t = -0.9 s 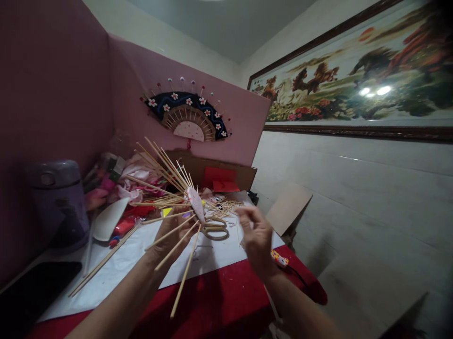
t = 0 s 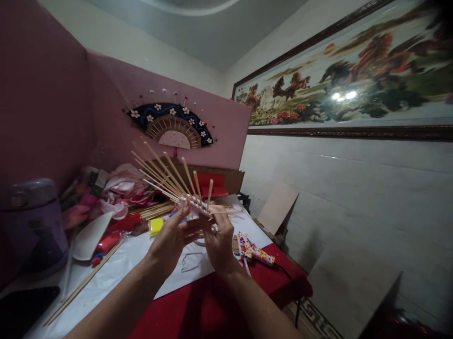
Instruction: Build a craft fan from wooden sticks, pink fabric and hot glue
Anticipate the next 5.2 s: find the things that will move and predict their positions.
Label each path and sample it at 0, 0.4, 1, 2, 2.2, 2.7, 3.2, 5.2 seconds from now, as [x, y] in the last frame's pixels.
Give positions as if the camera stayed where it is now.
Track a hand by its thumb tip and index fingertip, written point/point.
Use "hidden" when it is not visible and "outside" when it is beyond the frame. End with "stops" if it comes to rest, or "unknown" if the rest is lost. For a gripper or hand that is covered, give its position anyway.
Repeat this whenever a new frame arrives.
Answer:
pink semicircle fan frame with wooden sticks: [194, 205] [192, 198] [179, 211] [181, 213] [180, 212] [178, 217] [177, 219] [185, 215]
left hand: [191, 205]/[197, 209] [174, 211]/[162, 199] [174, 225]/[162, 201] [172, 221]/[161, 198] [172, 220]/[161, 198] [171, 223]/[159, 201] [170, 224]/[158, 203] [172, 228]/[160, 206]
right hand: [204, 214]/[199, 209] [206, 209]/[200, 207] [192, 224]/[186, 222] [202, 223]/[191, 232] [200, 225]/[190, 232] [191, 231]/[189, 229] [192, 232]/[187, 231] [196, 231]/[194, 229]

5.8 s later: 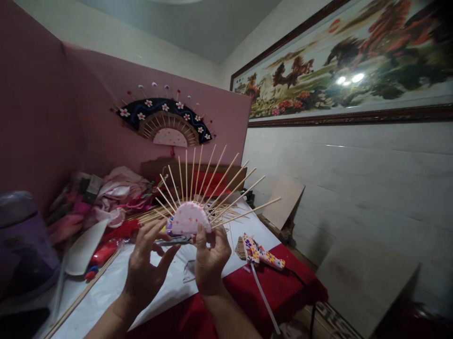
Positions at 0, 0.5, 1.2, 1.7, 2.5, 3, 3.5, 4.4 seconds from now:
pink semicircle fan frame with wooden sticks: [190, 213] [194, 215] [202, 213] [207, 209] [205, 206] [201, 208] [184, 213] [181, 213]
left hand: [174, 243]/[168, 221] [183, 229]/[181, 215] [195, 203]/[202, 208] [203, 203]/[212, 203] [206, 199]/[208, 203] [200, 198]/[204, 202] [185, 203]/[188, 206] [180, 203]/[183, 204]
right hand: [201, 228]/[200, 236] [193, 241]/[197, 224] [197, 232]/[195, 222] [201, 228]/[200, 218] [203, 222]/[203, 217] [202, 224]/[202, 218] [190, 230]/[188, 225] [187, 233]/[185, 229]

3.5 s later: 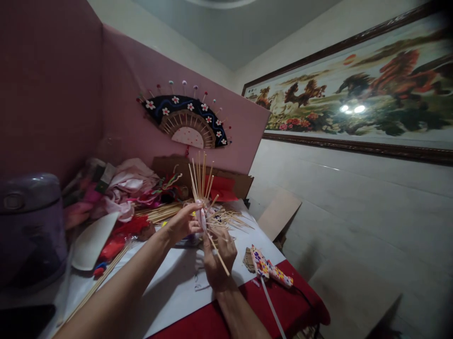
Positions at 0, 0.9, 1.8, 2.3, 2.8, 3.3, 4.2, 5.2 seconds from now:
right hand: [209, 235]/[207, 229] [206, 238]/[205, 234] [208, 236]/[208, 235] [203, 237]/[205, 233] [205, 237]/[207, 231] [211, 238]/[211, 237] stops

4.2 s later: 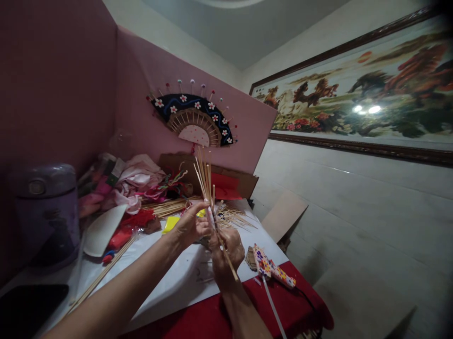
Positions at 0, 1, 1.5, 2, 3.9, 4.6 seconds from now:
pink semicircle fan frame with wooden sticks: [211, 216] [211, 215] [211, 214] [210, 209] [224, 213] [220, 212]
right hand: [216, 234]/[215, 233] [213, 233]/[216, 234] [214, 233]/[217, 227] [235, 222]/[221, 221] [225, 229]/[227, 218] [223, 230]/[225, 223]

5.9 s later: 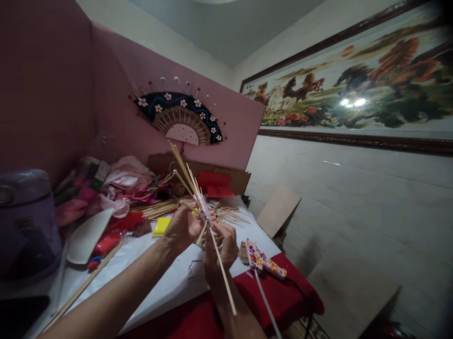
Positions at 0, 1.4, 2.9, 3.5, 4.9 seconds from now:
pink semicircle fan frame with wooden sticks: [203, 207] [193, 199] [195, 199] [201, 211] [204, 214]
floral-patterned hot glue gun: [261, 260] [261, 260] [270, 235] [252, 238] [238, 239]
left hand: [200, 205]/[203, 200] [191, 198]/[194, 193] [192, 196]/[192, 195] [200, 204]/[202, 201] [205, 206]/[207, 204]
right hand: [211, 235]/[212, 225] [266, 239]/[260, 236] [265, 236]/[267, 241] [257, 244]/[248, 259] [235, 248]/[254, 269]

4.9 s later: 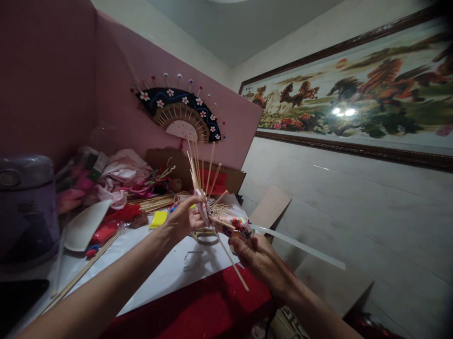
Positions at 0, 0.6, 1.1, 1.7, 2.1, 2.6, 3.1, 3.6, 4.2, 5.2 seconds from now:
right hand: [232, 236]/[247, 256] [231, 237]/[247, 259] [235, 237]/[237, 260] [232, 237]/[238, 261] [231, 237]/[239, 262] [230, 238]/[225, 257] [228, 238]/[235, 261] [230, 239]/[236, 267] [230, 240]/[238, 266] [235, 238]/[240, 261]

